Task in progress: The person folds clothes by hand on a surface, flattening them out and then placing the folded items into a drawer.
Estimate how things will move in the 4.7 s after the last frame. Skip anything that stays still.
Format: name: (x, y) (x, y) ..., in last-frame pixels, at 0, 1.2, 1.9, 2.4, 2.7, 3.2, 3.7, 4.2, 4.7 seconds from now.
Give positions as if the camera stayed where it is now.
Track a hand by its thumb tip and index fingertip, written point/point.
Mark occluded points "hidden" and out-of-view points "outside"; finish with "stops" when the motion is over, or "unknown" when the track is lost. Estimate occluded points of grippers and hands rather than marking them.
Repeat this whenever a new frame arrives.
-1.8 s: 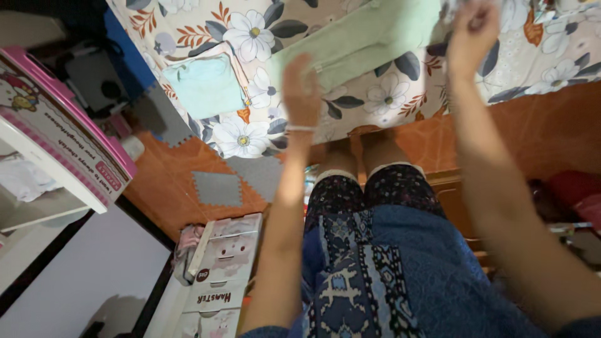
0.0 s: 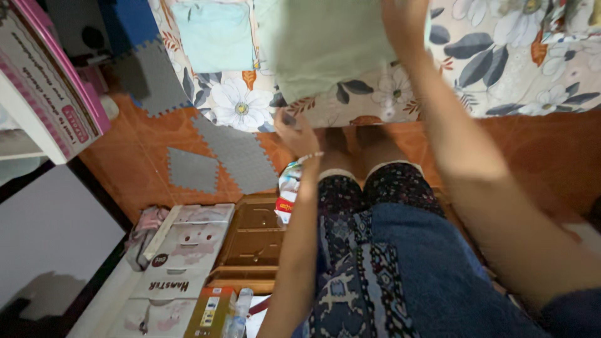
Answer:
light green garment: (338, 39) (361, 55) (360, 54) (359, 60) (361, 63) (364, 71) (368, 69) (368, 69) (380, 64)
left hand: (299, 113)/(281, 110) (308, 109)/(306, 103) (327, 112)/(329, 89) (308, 115)/(309, 98) (289, 50)/(275, 36) (296, 97)/(299, 87) (322, 89)/(312, 63) (328, 94)/(313, 65) (366, 88)/(375, 60)
right hand: (396, 10)/outside (445, 68)/(448, 61) (413, 87)/(410, 65) (439, 42)/(442, 31) unknown

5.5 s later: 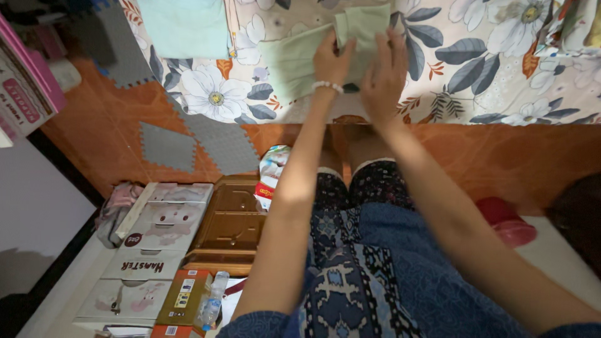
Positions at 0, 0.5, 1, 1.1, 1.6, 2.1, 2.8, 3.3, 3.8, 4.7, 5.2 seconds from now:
light green garment: (336, 49) (321, 57) (323, 57) (305, 63) (290, 62) (273, 52) (212, 51) (187, 36) (171, 21) stops
left hand: (354, 40)/(348, 35) (349, 49)/(341, 27) (338, 65)/(333, 46) (302, 61)/(307, 44) (282, 60)/(268, 51) (269, 56)/(275, 50) (195, 26)/(192, 13) (232, 31)/(202, 3) (260, 28)/outside (496, 95)/(508, 80) (593, 88)/(593, 33)
right hand: (372, 65)/(375, 40) (361, 56)/(371, 25) (350, 66)/(361, 66) (325, 82)/(334, 76) (313, 68)/(324, 49) (290, 78)/(292, 61) (245, 27)/(252, 17) (255, 27)/(263, 16) (398, 89)/(403, 78) outside (556, 101)/(588, 82)

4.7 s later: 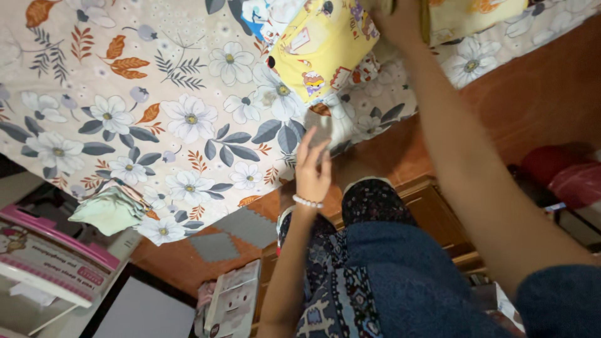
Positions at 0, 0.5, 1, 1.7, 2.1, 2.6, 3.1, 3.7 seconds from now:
plain yellow garment: (413, 14) (311, 106) (241, 171) (233, 114) (239, 123) (229, 154) (220, 157) (261, 138)
left hand: (328, 153)/(330, 141) (287, 161)/(290, 121) (182, 165)/(193, 158) (223, 140)/(208, 121) (233, 152)/(230, 131) (164, 160)/(161, 155) (161, 188)/(158, 187) (227, 179)/(228, 167)
right hand: (376, 6)/outside (304, 165)/(311, 150) (287, 178)/(288, 159) (286, 121)/(278, 105) (287, 164)/(285, 158) (302, 156)/(302, 161) (306, 160)/(310, 162) (327, 153)/(326, 153)

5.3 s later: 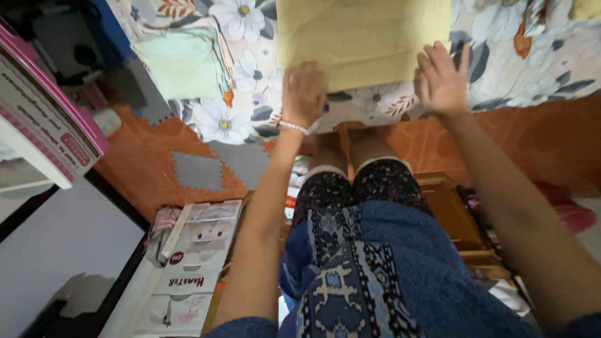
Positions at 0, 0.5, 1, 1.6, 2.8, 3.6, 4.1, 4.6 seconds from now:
plain yellow garment: (364, 39) (361, 56) (357, 56) (361, 68) (349, 73) (331, 72) stops
left hand: (323, 90)/(321, 70) (301, 27)/(291, 16) (281, 22)/(274, 17) (290, 91)/(293, 80) (386, 90)/(388, 53) (357, 59)/(350, 50) (354, 72)/(353, 46) (334, 75)/(325, 54)

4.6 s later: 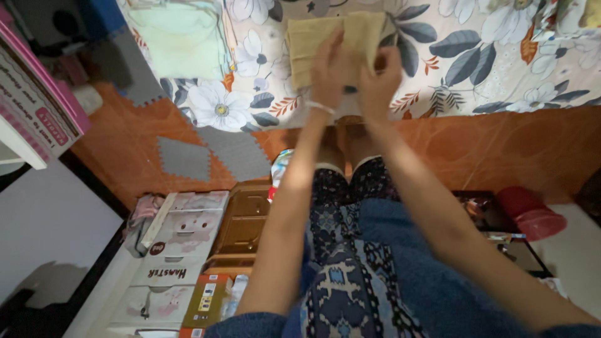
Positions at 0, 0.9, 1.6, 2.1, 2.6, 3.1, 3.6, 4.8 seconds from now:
light green garment: (178, 41) (178, 41) (178, 41) (178, 41) (178, 41) (178, 41) (178, 41) (183, 231)
plain yellow garment: (340, 49) (320, 31) (299, 74) (290, 94) (288, 114) (301, 113) (268, 28) (248, 153)
stack of folded blue and pink clothes: (222, 39) (222, 39) (222, 39) (222, 39) (222, 39) (222, 39) (222, 39) (253, 193)
left hand: (346, 53)/(339, 29) (305, 35)/(297, 36) (254, 76)/(275, 54) (242, 77)/(277, 58) (239, 121)/(285, 68) (281, 116)/(292, 84) (249, 22)/(212, 7) (232, 163)/(246, 143)
right hand: (363, 56)/(373, 61) (322, 47)/(336, 39) (318, 81)/(326, 62) (321, 103)/(330, 101) (303, 122)/(304, 96) (306, 106)/(316, 77) (277, 20)/outside (228, 156)/(236, 125)

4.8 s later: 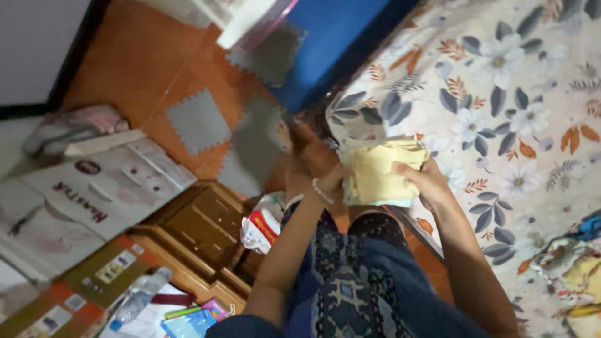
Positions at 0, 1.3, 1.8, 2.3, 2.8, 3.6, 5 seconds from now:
light green garment: (376, 199) (300, 201) (382, 156) (374, 147) (388, 152) (409, 135) (437, 138)
plain yellow garment: (383, 171) (296, 169) (410, 102) (446, 4) hidden hidden hidden
stack of folded blue and pink clothes: (387, 203) (293, 183) (334, 159) (375, 134) (376, 126) (400, 115) (400, 121)
left hand: (351, 165)/(366, 160) (304, 184)/(312, 161) (370, 169)/(375, 146) (366, 164)/(370, 143) (371, 170)/(377, 138) (389, 143)/(396, 128) (397, 149)/(400, 124)
right hand: (394, 166)/(395, 148) (311, 191)/(279, 171) (423, 116)/(415, 85) (459, 19)/(442, 1) (438, 3)/outside (423, 127)/(415, 113) (441, 135)/(449, 120)

